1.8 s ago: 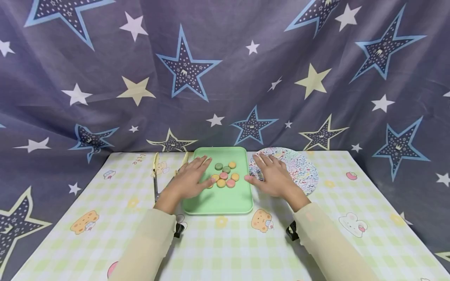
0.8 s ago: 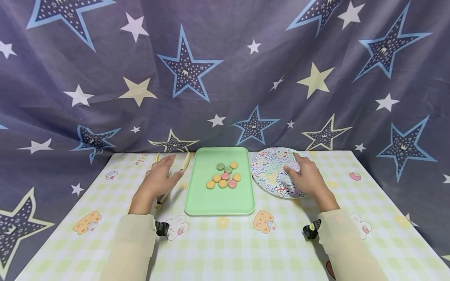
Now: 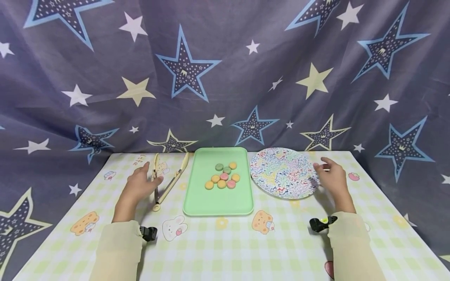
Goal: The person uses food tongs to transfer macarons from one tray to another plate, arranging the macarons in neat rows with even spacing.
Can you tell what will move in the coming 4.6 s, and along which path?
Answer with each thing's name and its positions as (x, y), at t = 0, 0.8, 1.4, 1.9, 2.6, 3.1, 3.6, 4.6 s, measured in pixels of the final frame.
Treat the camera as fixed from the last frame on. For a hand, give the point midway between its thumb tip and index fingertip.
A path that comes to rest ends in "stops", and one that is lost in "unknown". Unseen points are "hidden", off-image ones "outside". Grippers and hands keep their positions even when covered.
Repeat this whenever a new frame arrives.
yellow-tipped metal food tongs: (166, 180) (166, 180) (166, 180) (166, 178) (166, 176) (171, 173) (170, 167) (179, 173)
left hand: (151, 168) (151, 177) (156, 175) (157, 173) (160, 175) (164, 175) (164, 170) (170, 172)
right hand: (312, 160) (316, 169) (314, 171) (314, 170) (312, 174) stops

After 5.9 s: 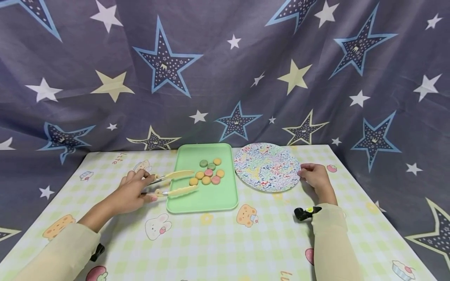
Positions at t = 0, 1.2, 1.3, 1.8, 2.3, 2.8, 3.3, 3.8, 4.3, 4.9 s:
yellow-tipped metal food tongs: (163, 186) (163, 187) (163, 187) (163, 187) (162, 184) (168, 174) (181, 166) (198, 162) (209, 158) (218, 159)
yellow macaron: (193, 182) (193, 182) (193, 182) (194, 181) (194, 180) (198, 168) (211, 160) (227, 157) (235, 155) (244, 155)
left hand: (154, 186) (153, 186) (153, 186) (153, 186) (154, 185) (159, 175) (173, 166) (191, 162) (202, 159) (212, 159)

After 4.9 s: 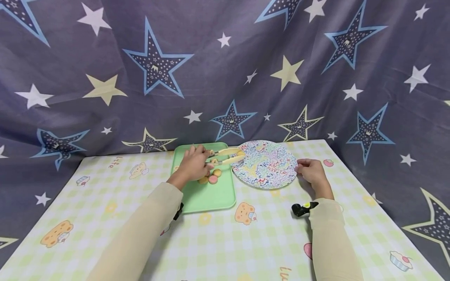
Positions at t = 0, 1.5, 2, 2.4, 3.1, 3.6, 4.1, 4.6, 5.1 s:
yellow-tipped metal food tongs: (214, 158) (219, 156) (206, 153) (198, 154) (181, 159) (173, 162) (173, 166) stops
left hand: (208, 158) (211, 158) (200, 156) (191, 155) (174, 159) (165, 161) (164, 165) stops

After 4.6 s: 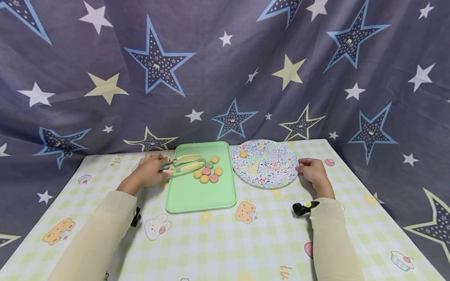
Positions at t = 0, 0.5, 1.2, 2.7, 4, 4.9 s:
yellow-tipped metal food tongs: (174, 165) (175, 166) (173, 162) (200, 153) (226, 153) (231, 155)
green macaron: (201, 161) (201, 160) (201, 157) (227, 148) (250, 148) (252, 151)
left hand: (166, 165) (166, 165) (166, 162) (192, 152) (219, 153) (224, 155)

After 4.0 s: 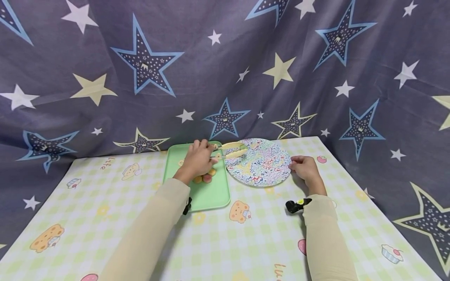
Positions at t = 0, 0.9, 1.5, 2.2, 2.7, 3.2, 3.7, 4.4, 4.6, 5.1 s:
yellow-tipped metal food tongs: (219, 153) (224, 155) (223, 155) (219, 152) (204, 153) (185, 161) (170, 173) (157, 178) stops
left hand: (212, 153) (216, 155) (215, 157) (212, 153) (194, 153) (179, 162) (163, 174) (147, 180) stops

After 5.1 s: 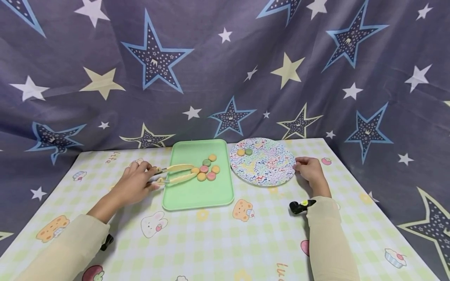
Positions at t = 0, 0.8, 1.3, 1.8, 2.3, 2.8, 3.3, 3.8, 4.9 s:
yellow-tipped metal food tongs: (164, 176) (164, 175) (167, 165) (176, 157) (192, 151) (212, 150) (226, 152) (236, 152) (237, 153)
yellow macaron: (195, 171) (194, 170) (197, 159) (206, 152) (221, 148) (241, 148) (253, 150) (259, 149) (257, 150)
left hand: (155, 177) (155, 175) (159, 166) (168, 158) (185, 152) (204, 151) (219, 152) (226, 151) (228, 153)

